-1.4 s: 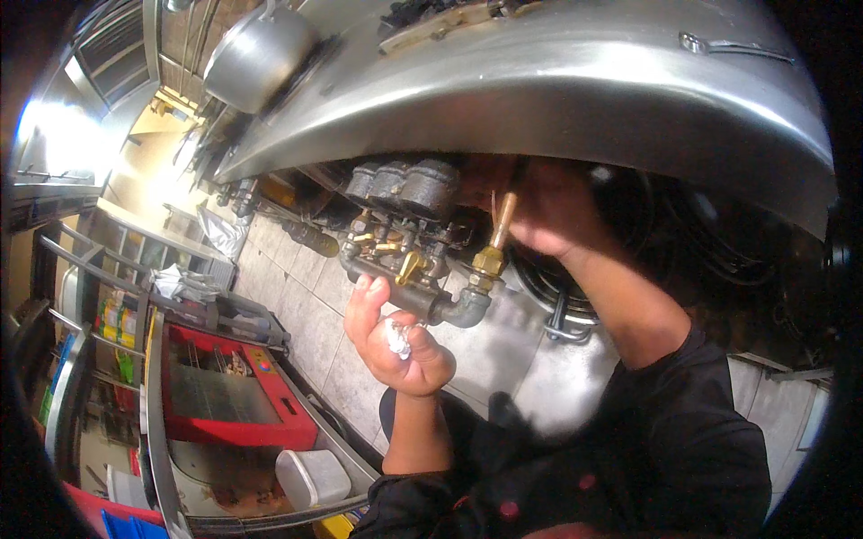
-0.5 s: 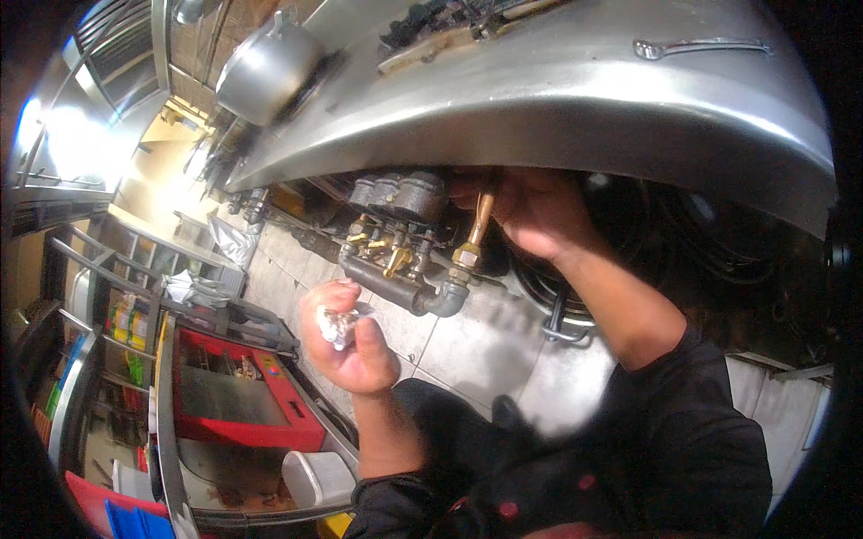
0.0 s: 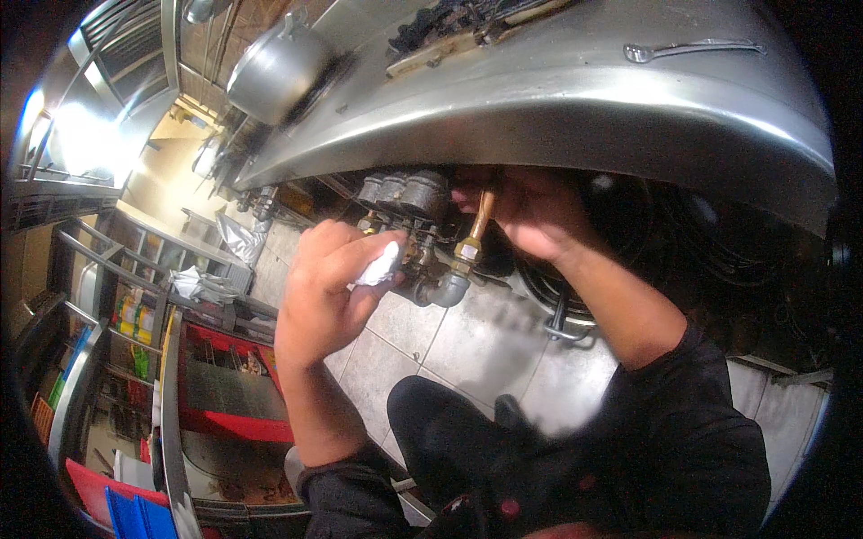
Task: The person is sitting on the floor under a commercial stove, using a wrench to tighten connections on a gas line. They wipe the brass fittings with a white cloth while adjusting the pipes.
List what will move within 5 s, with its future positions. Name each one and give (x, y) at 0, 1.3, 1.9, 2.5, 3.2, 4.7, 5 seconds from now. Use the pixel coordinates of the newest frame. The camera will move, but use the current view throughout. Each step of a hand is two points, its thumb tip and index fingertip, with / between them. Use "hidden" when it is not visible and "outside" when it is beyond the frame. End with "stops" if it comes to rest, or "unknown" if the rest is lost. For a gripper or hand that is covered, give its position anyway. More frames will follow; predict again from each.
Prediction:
crumpled white cloth: (380, 265) (460, 317) (481, 312) (457, 317) (398, 256) (388, 300) (388, 298)
left hand: (389, 275)/(397, 241) (467, 331)/(455, 307) (472, 326)/(468, 323) (458, 322)/(452, 320) (425, 246)/(397, 254) (410, 274)/(397, 288) (411, 273)/(396, 287)
right hand: (515, 157)/(477, 152) (477, 312)/(474, 310) (504, 292)/(498, 280) (531, 281)/(532, 278) (517, 167)/(496, 156) (501, 168)/(475, 177) (499, 169)/(473, 177)

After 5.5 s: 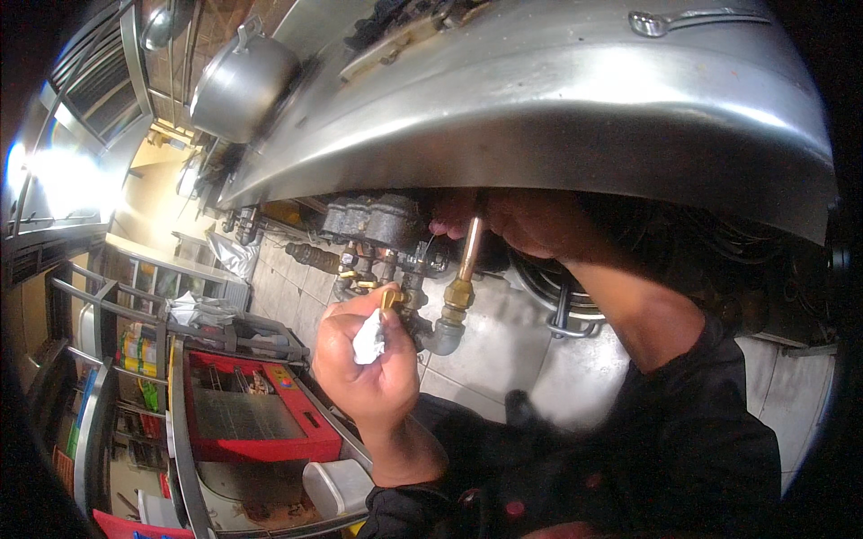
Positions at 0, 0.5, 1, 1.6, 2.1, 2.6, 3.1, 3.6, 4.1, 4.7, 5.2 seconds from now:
right hand: (468, 191)/(446, 194) (441, 232)/(422, 211) (446, 220)/(425, 204) (433, 231)/(422, 209) (451, 210)/(438, 196) (446, 201)/(434, 190) (427, 223)/(415, 210) (441, 223)/(420, 204) (443, 223)/(425, 205) (440, 232)/(422, 213) (439, 219)/(422, 206)

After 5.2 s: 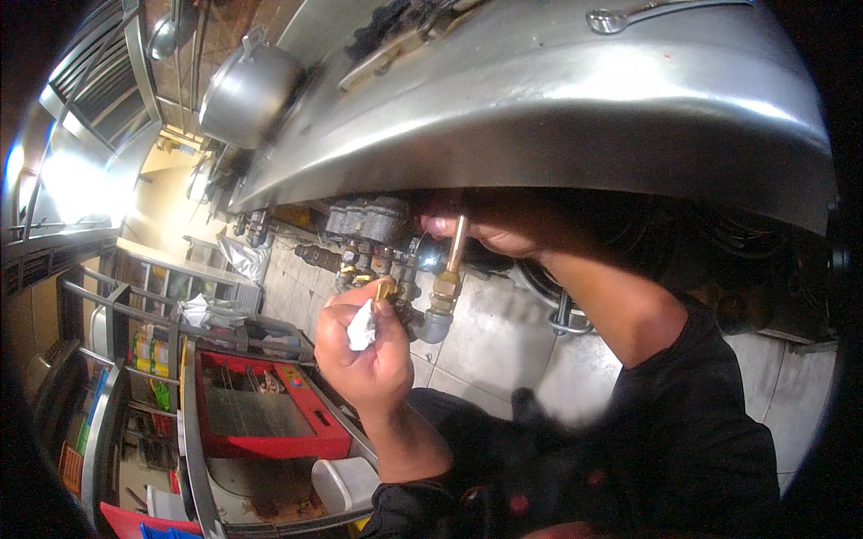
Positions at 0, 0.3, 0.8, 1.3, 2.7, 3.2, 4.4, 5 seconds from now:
crumpled white cloth: (361, 326) (362, 327) (360, 327) (356, 318) (416, 306) (374, 341) stops
left hand: (383, 297)/(371, 314) (382, 296)/(370, 313) (382, 298)/(369, 313) (379, 297)/(360, 304) (420, 316)/(411, 315) (394, 361)/(383, 316) (391, 358)/(384, 324) (386, 359)/(383, 325)
right hand: (436, 221)/(421, 210) (462, 188)/(441, 183) (464, 189)/(431, 194) (465, 189)/(444, 191) (478, 236)/(469, 238) (486, 166)/(451, 150) (468, 190)/(437, 180) (460, 199)/(428, 196)

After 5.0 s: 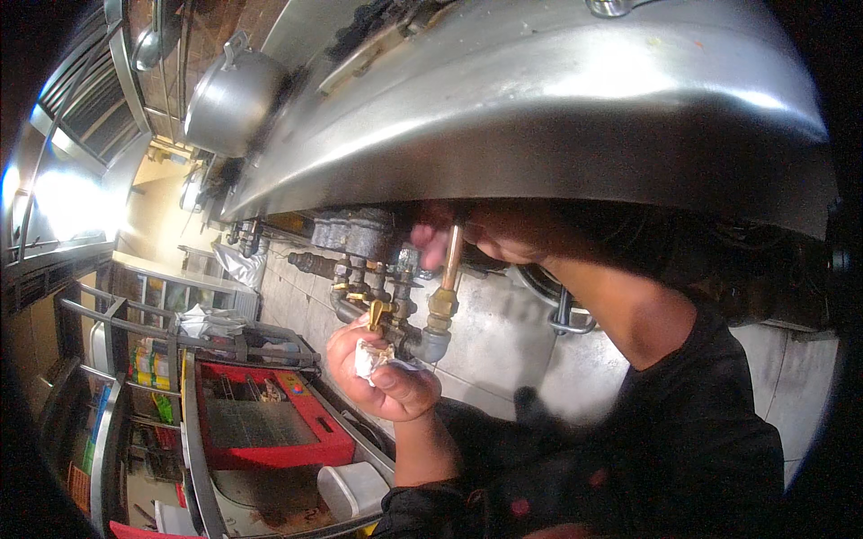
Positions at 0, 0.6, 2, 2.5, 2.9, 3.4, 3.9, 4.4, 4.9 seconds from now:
right hand: (450, 205)/(416, 203) (439, 212)/(425, 206) (418, 242)/(406, 232) (416, 246)/(400, 228) (430, 217)/(409, 206) (414, 240)/(402, 216) (416, 238)/(404, 218) (417, 235)/(406, 204) (418, 244)/(405, 216)

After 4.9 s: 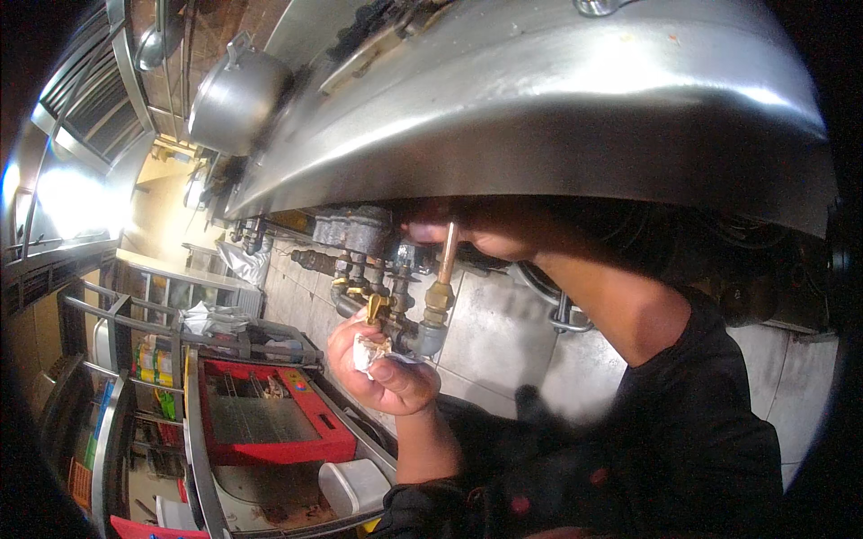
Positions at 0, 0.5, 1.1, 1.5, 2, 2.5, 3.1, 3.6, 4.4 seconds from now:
crumpled white cloth: (370, 352) (371, 352) (371, 350) (372, 349) (372, 350) (370, 352) (389, 318) (425, 313) (342, 367)
right hand: (418, 241)/(405, 213) (422, 241)/(409, 217) (420, 242)/(409, 221) (417, 238)/(408, 216) (411, 239)/(412, 240) (451, 192)/(444, 185) (467, 282)/(457, 275) (470, 304)/(459, 295) (476, 169)/(463, 154)

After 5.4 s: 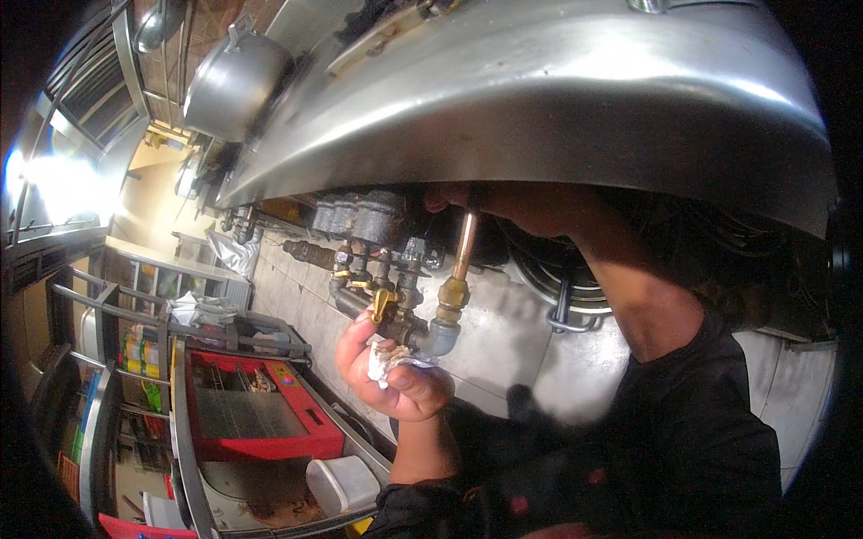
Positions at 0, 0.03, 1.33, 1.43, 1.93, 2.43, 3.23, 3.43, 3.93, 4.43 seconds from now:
crumpled white cloth: (386, 358) (385, 359) (385, 363) (385, 359) (385, 358) (335, 325) (353, 329) stops
left hand: (392, 376)/(390, 343) (392, 376)/(390, 342) (394, 380)/(385, 344) (393, 379)/(387, 343) (393, 378)/(385, 339) (353, 315)/(335, 304) (379, 310)/(350, 312) (376, 308)/(357, 312) stops
right hand: (443, 212)/(431, 199) (443, 213)/(431, 199) (431, 220)/(418, 209) (426, 206)/(411, 198) (434, 212)/(413, 196) (433, 216)/(412, 200) (438, 219)/(414, 208) (422, 229)/(409, 218) (420, 222)/(415, 218) (442, 194)/(426, 196)

